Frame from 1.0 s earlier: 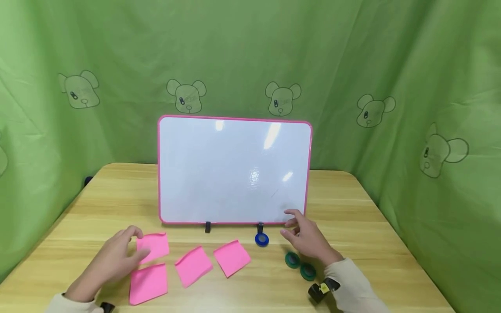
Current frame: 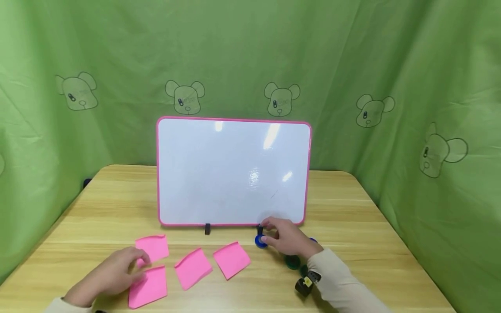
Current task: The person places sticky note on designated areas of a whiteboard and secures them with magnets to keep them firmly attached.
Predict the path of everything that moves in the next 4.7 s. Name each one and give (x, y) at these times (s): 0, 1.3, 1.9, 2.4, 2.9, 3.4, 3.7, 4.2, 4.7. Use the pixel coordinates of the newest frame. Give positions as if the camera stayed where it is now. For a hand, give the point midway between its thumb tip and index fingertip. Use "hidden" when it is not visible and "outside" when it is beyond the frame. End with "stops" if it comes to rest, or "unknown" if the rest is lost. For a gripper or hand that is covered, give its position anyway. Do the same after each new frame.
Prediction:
pink sticky note: (153, 249) (153, 249) (157, 252) (156, 253) (159, 254) (157, 242) (156, 236) (161, 223) (159, 220)
blue round magnet: (261, 241) (262, 242) (262, 241) (262, 240) (263, 240) (263, 232) (262, 229) (262, 221) (262, 213)
left hand: (163, 268) (164, 260) (163, 255) (162, 251) (160, 251) (160, 238) (160, 232) (164, 224) (168, 216)
right hand: (273, 231) (271, 242) (270, 241) (270, 241) (270, 241) (270, 234) (271, 228) (273, 219) (274, 212)

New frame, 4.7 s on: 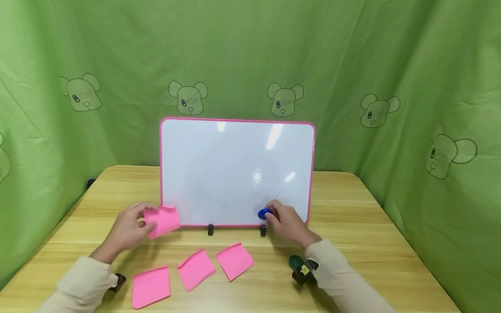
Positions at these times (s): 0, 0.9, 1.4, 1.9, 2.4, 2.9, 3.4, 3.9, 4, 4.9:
pink sticky note: (162, 221) (169, 205) (173, 197) (177, 192) (178, 185) (182, 178) (186, 171) (190, 166) (192, 165) (193, 156)
blue round magnet: (265, 214) (264, 200) (262, 191) (258, 184) (253, 177) (251, 171) (246, 164) (239, 160) (237, 158) (228, 154)
left hand: (171, 217) (175, 199) (181, 192) (184, 187) (185, 181) (189, 175) (193, 168) (196, 162) (196, 160) (198, 153)
right hand: (277, 213) (278, 201) (276, 191) (272, 184) (267, 176) (265, 170) (260, 163) (254, 159) (252, 158) (243, 153)

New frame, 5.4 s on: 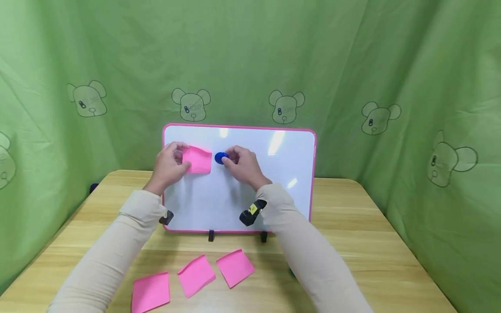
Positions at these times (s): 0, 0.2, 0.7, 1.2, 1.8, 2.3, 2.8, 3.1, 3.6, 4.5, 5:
blue round magnet: (222, 158) (220, 158) (213, 158) (207, 158) (201, 153) (201, 146) (203, 144) stops
right hand: (237, 157) (234, 157) (228, 159) (223, 158) (218, 153) (218, 147) (218, 144) (219, 142) (219, 141) (222, 142) (230, 147)

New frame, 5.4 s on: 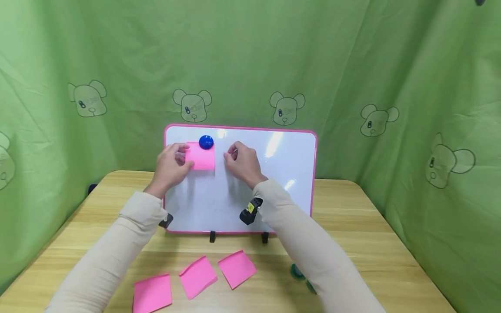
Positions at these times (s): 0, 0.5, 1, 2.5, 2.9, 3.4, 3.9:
left hand: (204, 155) (204, 162) (201, 175) (189, 252) (185, 265) (179, 275) (178, 276)
right hand: (240, 154) (254, 162) (270, 175) (306, 244) (301, 256) (299, 264) (299, 263)

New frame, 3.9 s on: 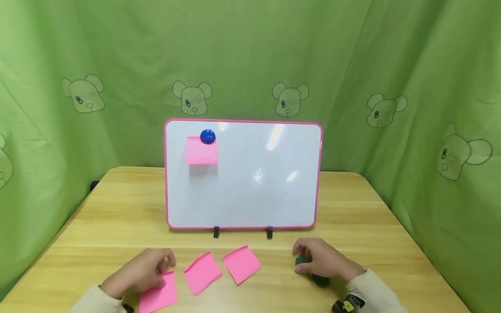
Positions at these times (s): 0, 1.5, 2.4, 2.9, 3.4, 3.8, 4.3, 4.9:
pink sticky note: (158, 293) (159, 293) (165, 278) (169, 264) (170, 254) (172, 248) (173, 239) (179, 231)
green round magnet: (302, 263) (303, 260) (304, 255) (303, 252) (302, 249) (302, 245) (303, 239) (302, 234)
left hand: (182, 274) (177, 274) (179, 259) (181, 252) (178, 245) (177, 244) (182, 238) (188, 230)
right hand: (304, 259) (308, 259) (310, 256) (309, 254) (308, 249) (308, 244) (309, 240) (310, 235)

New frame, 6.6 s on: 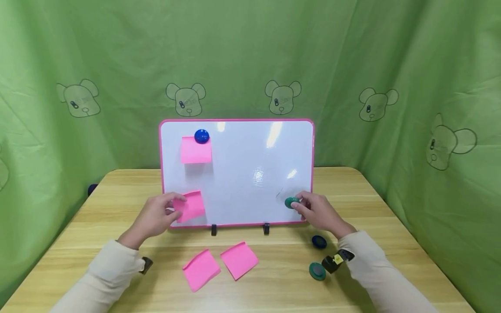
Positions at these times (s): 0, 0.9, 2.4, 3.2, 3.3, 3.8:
pink sticky note: (189, 207) (201, 197) (229, 186) (237, 179) (238, 178) (241, 174)
green round magnet: (292, 203) (289, 189) (279, 175) (272, 170) (272, 169) (268, 167)
left hand: (197, 207) (210, 196) (236, 184) (244, 178) (245, 178) (249, 171)
right hand: (305, 206) (302, 194) (292, 177) (286, 171) (285, 171) (282, 167)

